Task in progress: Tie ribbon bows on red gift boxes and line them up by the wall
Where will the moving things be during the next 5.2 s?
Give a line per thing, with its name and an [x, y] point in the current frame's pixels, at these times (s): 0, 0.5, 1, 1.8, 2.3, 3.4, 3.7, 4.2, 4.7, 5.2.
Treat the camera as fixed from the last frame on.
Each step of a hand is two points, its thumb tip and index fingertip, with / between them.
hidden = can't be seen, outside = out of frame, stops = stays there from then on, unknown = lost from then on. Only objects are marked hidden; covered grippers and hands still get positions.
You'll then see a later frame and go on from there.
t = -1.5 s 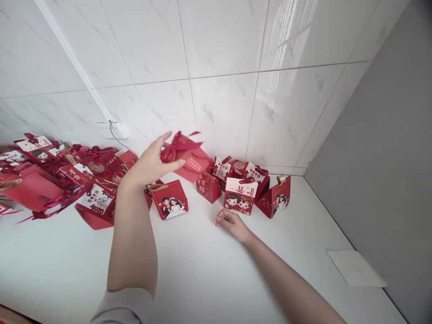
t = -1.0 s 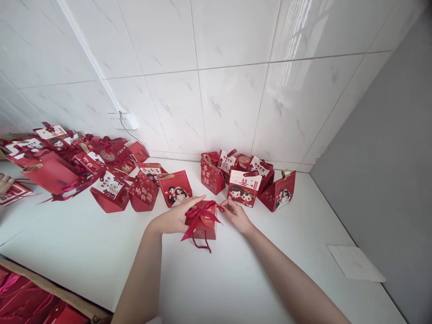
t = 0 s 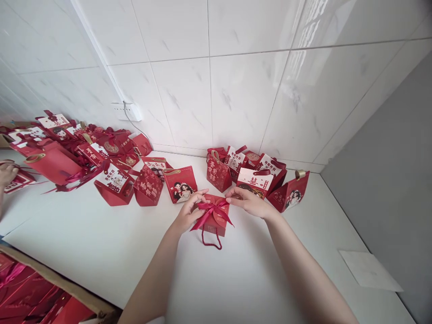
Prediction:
left hand: [206, 209]/[207, 205] [209, 207]/[207, 207] [204, 201]/[205, 200] [207, 201]/[213, 198] [207, 202]/[210, 202] [208, 204]/[207, 216] [205, 201]/[212, 206] [201, 204]/[206, 213] [209, 205]/[202, 217] [209, 204]/[199, 216]
right hand: [227, 199]/[227, 200] [228, 207]/[226, 203] [229, 203]/[226, 203] [221, 203]/[219, 203] [229, 207]/[220, 209] [225, 205]/[226, 209] [205, 234]/[205, 221] [221, 220]/[217, 223] [239, 204]/[238, 206] [203, 235]/[203, 241]

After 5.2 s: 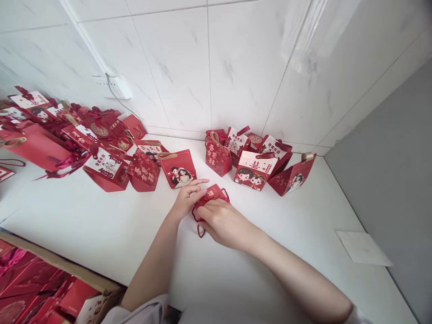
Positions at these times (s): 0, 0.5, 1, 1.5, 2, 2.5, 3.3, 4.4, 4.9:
red gift box with ribbon bow and cord handle: [211, 199] [212, 210] [212, 210] [211, 211] [212, 210] [212, 211] [213, 211] [212, 210] [210, 207]
left hand: [207, 190]/[197, 202] [209, 200]/[201, 197] [205, 205]/[195, 212] [204, 213]/[200, 208] [204, 211]/[192, 214] [199, 211]/[194, 220] [197, 223]/[191, 228] [203, 208]/[205, 203] [201, 205]/[196, 205]
right hand: [201, 221]/[201, 226] [229, 199]/[228, 197] [226, 209]/[227, 207] [220, 211]/[220, 211] [220, 205]/[221, 210] [221, 204]/[223, 210] [223, 199]/[226, 203] [217, 221]/[234, 233] [220, 214]/[231, 222]

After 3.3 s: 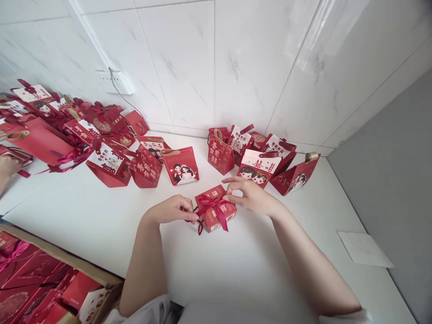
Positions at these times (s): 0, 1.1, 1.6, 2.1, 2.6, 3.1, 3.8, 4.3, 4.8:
red gift box with ribbon bow and cord handle: [215, 208] [214, 208] [212, 204] [211, 203] [211, 203] [209, 204] [207, 206] stops
left hand: [199, 219]/[193, 225] [205, 205]/[207, 201] [203, 202]/[198, 202] [203, 201]/[197, 197] [203, 199]/[198, 198] [202, 196]/[195, 205] [202, 192]/[189, 199] [203, 197]/[191, 204] [204, 197]/[194, 208]
right hand: [226, 196]/[228, 201] [219, 219]/[236, 230] [223, 212]/[233, 220] [224, 211]/[234, 218] [224, 207]/[233, 215] [221, 207]/[231, 214] [223, 207]/[233, 213] [227, 209]/[234, 216] [215, 215]/[230, 226]

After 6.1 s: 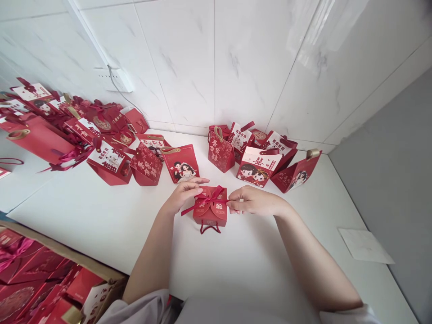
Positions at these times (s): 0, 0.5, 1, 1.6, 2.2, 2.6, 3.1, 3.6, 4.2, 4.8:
left hand: [204, 190]/[205, 196] [205, 192]/[198, 200] [209, 195]/[201, 205] [209, 191]/[205, 202] [207, 182]/[207, 191] [206, 181]/[203, 193] [207, 189]/[200, 199] [215, 206]/[206, 206] [217, 210]/[213, 208] [214, 194]/[209, 205]
right hand: [229, 205]/[236, 215] [235, 206]/[241, 216] [220, 206]/[229, 211] [227, 193]/[223, 196] [223, 187]/[225, 192] [224, 186]/[233, 197] [226, 185]/[236, 194] [234, 189]/[233, 191] [224, 199]/[226, 204] [222, 195]/[228, 204]

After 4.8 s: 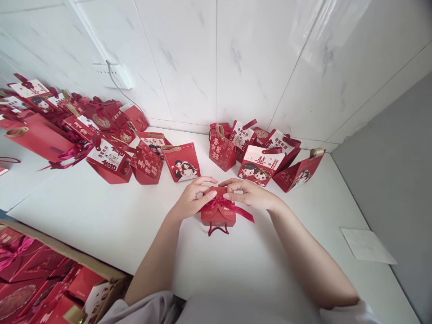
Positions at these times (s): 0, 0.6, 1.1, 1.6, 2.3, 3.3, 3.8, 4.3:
left hand: [215, 193]/[211, 205] [211, 191]/[205, 203] [208, 186]/[209, 196] [216, 205]/[205, 201] [210, 196]/[202, 198] [191, 190]/[192, 185] [210, 207]/[204, 202] [207, 199]/[205, 206]
right hand: [224, 195]/[230, 204] [225, 192]/[225, 200] [224, 191]/[227, 202] [226, 181]/[225, 193] [232, 188]/[243, 197] [243, 198]/[242, 192] [225, 199]/[232, 201] [227, 199]/[231, 205]

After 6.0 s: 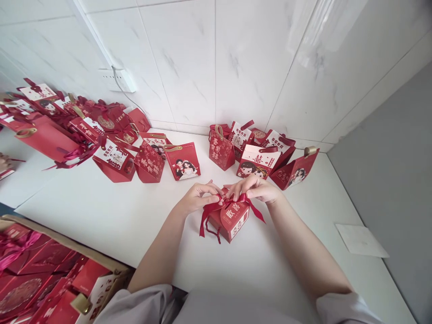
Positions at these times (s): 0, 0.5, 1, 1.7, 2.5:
red gift box with ribbon bow and cord handle: [228, 215] [219, 201] [219, 202] [218, 202] [222, 199]
left hand: [220, 200]/[220, 204] [217, 188]/[218, 191] [217, 190]/[217, 192] [217, 190]/[216, 192] [220, 184]/[219, 186]
right hand: [247, 196]/[244, 201] [229, 189]/[227, 191] [230, 198]/[235, 195] [228, 192]/[231, 194] [231, 186]/[236, 184]

